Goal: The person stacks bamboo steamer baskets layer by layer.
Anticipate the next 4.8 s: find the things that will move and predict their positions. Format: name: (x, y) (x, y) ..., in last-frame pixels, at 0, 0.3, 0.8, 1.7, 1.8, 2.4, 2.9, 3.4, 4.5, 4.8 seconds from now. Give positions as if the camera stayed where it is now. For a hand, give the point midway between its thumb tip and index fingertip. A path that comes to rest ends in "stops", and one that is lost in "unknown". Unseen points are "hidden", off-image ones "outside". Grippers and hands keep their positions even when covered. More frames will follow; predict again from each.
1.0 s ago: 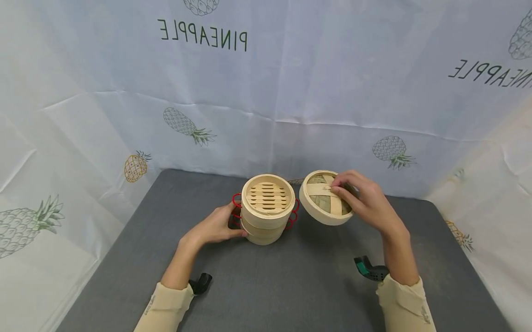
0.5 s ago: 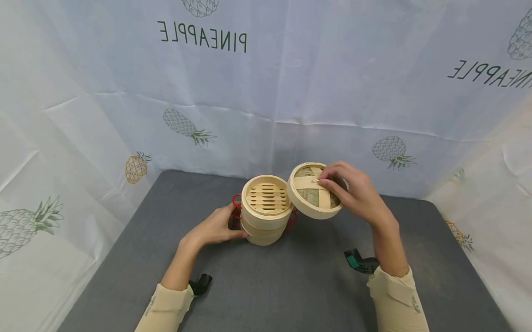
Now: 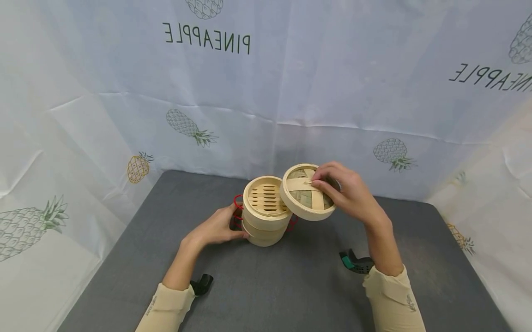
round woven bamboo steamer lid: (308, 191) (302, 190) (292, 189) (275, 190) (274, 190) stops
right hand: (315, 186) (309, 185) (297, 183) (278, 184) (277, 184) (270, 187) (271, 187) (271, 188) (286, 189) (298, 192)

